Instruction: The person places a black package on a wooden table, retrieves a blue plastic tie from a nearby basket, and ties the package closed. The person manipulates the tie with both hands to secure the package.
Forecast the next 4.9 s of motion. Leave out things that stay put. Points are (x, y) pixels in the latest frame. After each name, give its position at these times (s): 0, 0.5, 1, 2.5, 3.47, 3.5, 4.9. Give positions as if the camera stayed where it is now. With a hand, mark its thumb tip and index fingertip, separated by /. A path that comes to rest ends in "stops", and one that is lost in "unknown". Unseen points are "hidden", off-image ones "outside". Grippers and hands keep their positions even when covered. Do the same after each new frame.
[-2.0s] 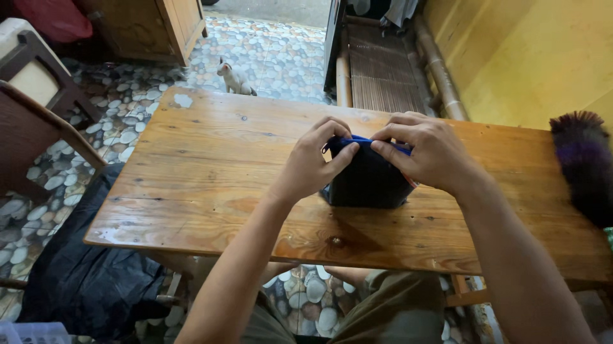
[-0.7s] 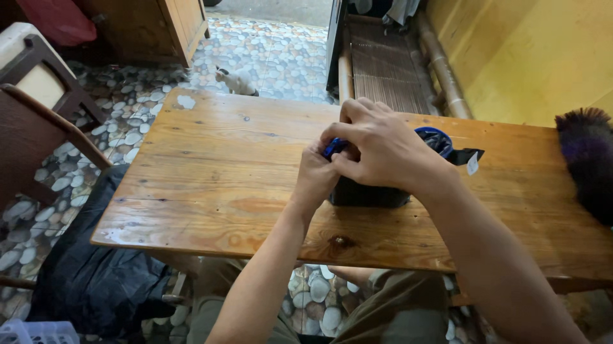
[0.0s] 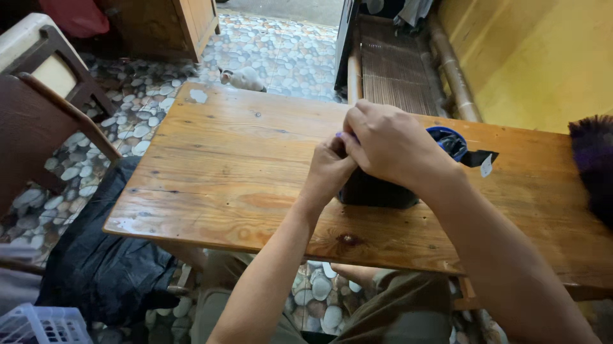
left hand: (365, 149)/(362, 145) (363, 146)/(363, 145) (370, 146)/(371, 140) (375, 140)/(371, 121) (378, 152)/(372, 135) (378, 152)/(372, 136) (379, 141)/(379, 110)
right hand: (342, 139)/(358, 133) (347, 136)/(358, 132) (365, 132)/(375, 129) (381, 146)/(385, 131) (385, 148)/(395, 140) (385, 148)/(395, 141) (389, 149)/(390, 134)

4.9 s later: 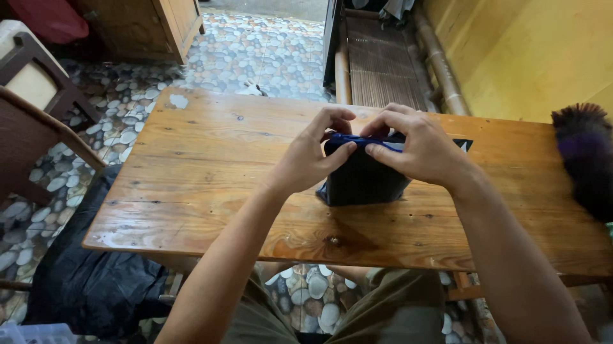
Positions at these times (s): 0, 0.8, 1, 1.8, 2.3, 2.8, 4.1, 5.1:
black pouch with blue zipper: (365, 175) (366, 172) (367, 170) (373, 170) (370, 171) (364, 170) (346, 165) (339, 160)
left hand: (356, 145)/(354, 114) (360, 151)/(364, 136) (361, 151)/(362, 137) (364, 155)/(362, 137) (362, 154)/(359, 144) (360, 151)/(354, 141) (342, 135)/(330, 118) (312, 119)/(322, 119)
right hand: (366, 152)/(367, 137) (368, 152)/(369, 135) (371, 153)/(372, 126) (378, 156)/(383, 152) (379, 155)/(379, 138) (372, 152)/(380, 143) (363, 134)/(364, 128) (344, 133)/(346, 127)

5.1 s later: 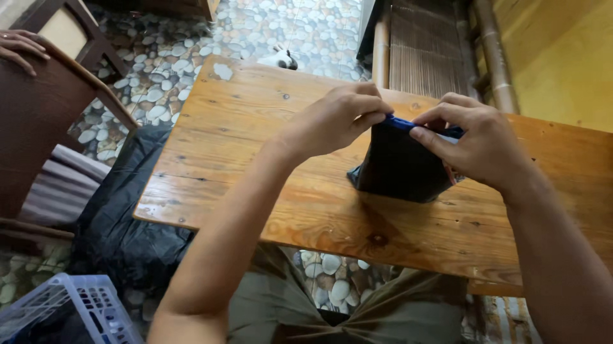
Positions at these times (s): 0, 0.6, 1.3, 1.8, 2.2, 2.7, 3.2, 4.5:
left hand: (382, 116)/(391, 116) (386, 112)/(392, 116) (394, 133)/(391, 100) (401, 131)/(395, 117) (399, 129)/(396, 117) (400, 134)/(399, 116) (399, 130)/(396, 115) (432, 146)/(423, 134)
right hand: (414, 134)/(416, 126) (414, 135)/(414, 129) (415, 135)/(414, 129) (416, 135)/(418, 121) (399, 127)/(405, 114) (393, 116)/(412, 122) (428, 121)/(440, 125) (452, 148)/(466, 128)

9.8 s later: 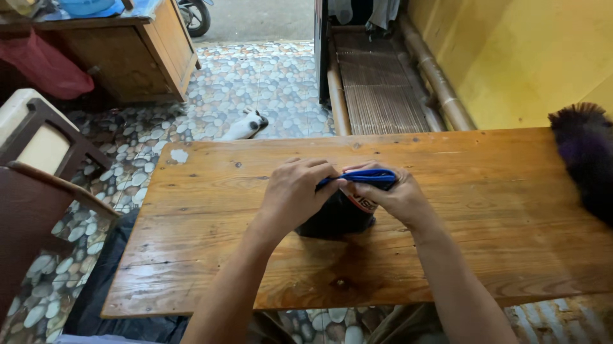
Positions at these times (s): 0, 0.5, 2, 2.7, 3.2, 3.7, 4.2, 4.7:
black pouch with blue zipper: (341, 207) (338, 207) (333, 205) (334, 208) (333, 210) (333, 211) (330, 210) (327, 210)
left hand: (341, 185)/(334, 181) (337, 186)/(334, 164) (297, 173)/(306, 175) (315, 170)/(336, 170) (337, 186)/(324, 142) (343, 196)/(337, 176) (343, 195)/(340, 179) (340, 195)/(334, 174)

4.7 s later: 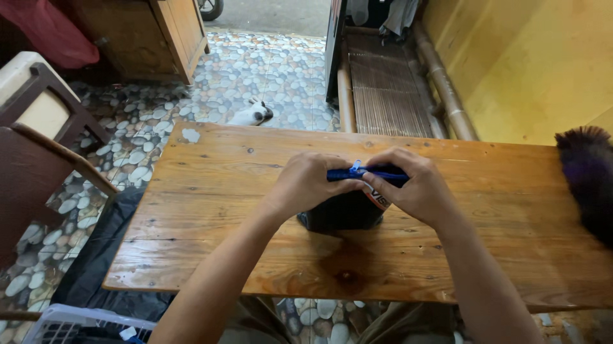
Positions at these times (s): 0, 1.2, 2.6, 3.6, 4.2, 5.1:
left hand: (361, 187)/(355, 167) (356, 186)/(357, 170) (352, 184)/(354, 174) (351, 189)/(356, 173) (362, 193)/(361, 175) (367, 190)/(355, 181)
right hand: (367, 181)/(365, 164) (361, 181)/(357, 163) (361, 172)/(358, 166) (379, 189)/(383, 159) (373, 188)/(375, 161) (379, 196)/(381, 179)

